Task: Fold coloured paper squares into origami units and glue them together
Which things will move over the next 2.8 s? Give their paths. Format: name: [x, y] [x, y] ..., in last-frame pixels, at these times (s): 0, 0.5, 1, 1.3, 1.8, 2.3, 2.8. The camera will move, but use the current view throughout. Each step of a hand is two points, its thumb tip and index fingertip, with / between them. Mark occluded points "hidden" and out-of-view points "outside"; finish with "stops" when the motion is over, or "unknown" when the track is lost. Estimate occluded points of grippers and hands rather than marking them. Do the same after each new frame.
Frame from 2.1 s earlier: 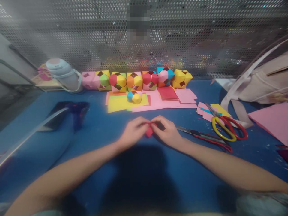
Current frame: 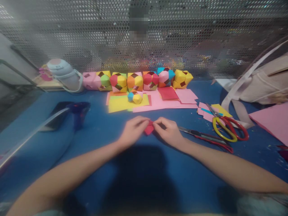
left hand: [148, 122]/[151, 123] [145, 119]/[149, 119] [144, 118]/[147, 122] [145, 119]/[147, 124] [143, 118]/[149, 120] [146, 123]/[147, 126] [146, 123]/[148, 126]

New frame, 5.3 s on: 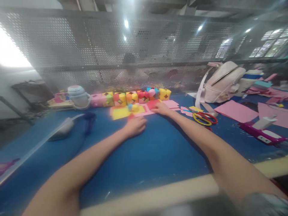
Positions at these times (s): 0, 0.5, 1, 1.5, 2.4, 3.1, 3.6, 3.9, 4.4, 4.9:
red paper square: [153, 105] [150, 107] [150, 118] [150, 123] [150, 119] [150, 118] [149, 118] [153, 124] [155, 130] [154, 128]
left hand: [144, 125]/[147, 125] [139, 117]/[141, 112] [144, 119]/[143, 115] [147, 120]/[146, 119] [148, 123]/[147, 117] [144, 122]/[142, 117] [143, 124]/[145, 120] [146, 130]/[150, 129] [149, 136]/[151, 137] [138, 138]/[140, 144]
right hand: [152, 110]/[155, 112] [153, 104]/[153, 106] [152, 116]/[153, 117] [154, 128]/[150, 129] [152, 123]/[150, 120] [156, 124]/[153, 120] [158, 119]/[154, 118] [157, 125]/[151, 125] [158, 129]/[150, 129] [168, 126]/[162, 129]

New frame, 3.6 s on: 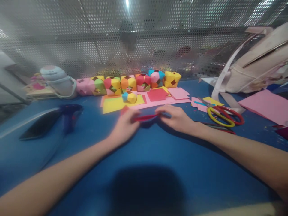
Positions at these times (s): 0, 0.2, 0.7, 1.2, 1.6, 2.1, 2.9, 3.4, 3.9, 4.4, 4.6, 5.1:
red paper square: [146, 118] [151, 126] [154, 135] [152, 133] [154, 132] [152, 122] [153, 127] [153, 131] stops
left hand: [140, 122]/[142, 116] [143, 130]/[148, 129] [146, 138]/[149, 138] [131, 143]/[134, 148] [146, 135]/[147, 129] [145, 123]/[144, 124] [141, 127]/[143, 127] [142, 127]/[143, 129] stops
right hand: [159, 117]/[154, 115] [157, 123]/[150, 123] [158, 129]/[148, 128] [172, 127]/[164, 129] [170, 119]/[161, 120] [156, 122]/[163, 126] [158, 125]/[154, 120] [160, 129]/[158, 132] [161, 133]/[158, 136] [161, 134]/[161, 137] [161, 135]/[161, 137] [162, 137]/[161, 139]

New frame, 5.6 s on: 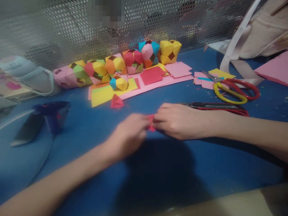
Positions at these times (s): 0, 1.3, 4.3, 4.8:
red paper square: [151, 122] [148, 122] [140, 118] [140, 120]
left hand: [144, 127]/[150, 125] [145, 129]/[141, 129] unknown
right hand: [159, 130]/[160, 130] [164, 123]/[162, 122] [147, 118]/[147, 117] [147, 118]/[147, 118]

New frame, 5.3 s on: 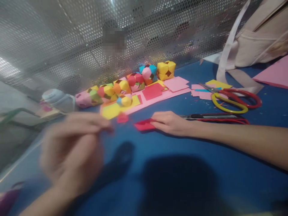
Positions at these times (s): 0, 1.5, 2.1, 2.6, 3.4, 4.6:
red paper square: [144, 125] [147, 126] [147, 129] [151, 132] [147, 132] [149, 134]
left hand: [99, 133]/[107, 129] [141, 127]/[138, 124] [142, 127]/[142, 123] [143, 127]/[146, 123] [145, 128]/[147, 129] [147, 132]/[147, 131]
right hand: [152, 123]/[153, 127] [150, 120]/[147, 115] [149, 120]/[150, 116] [148, 122]/[150, 122] [146, 127]/[146, 127] [147, 128]/[148, 131]

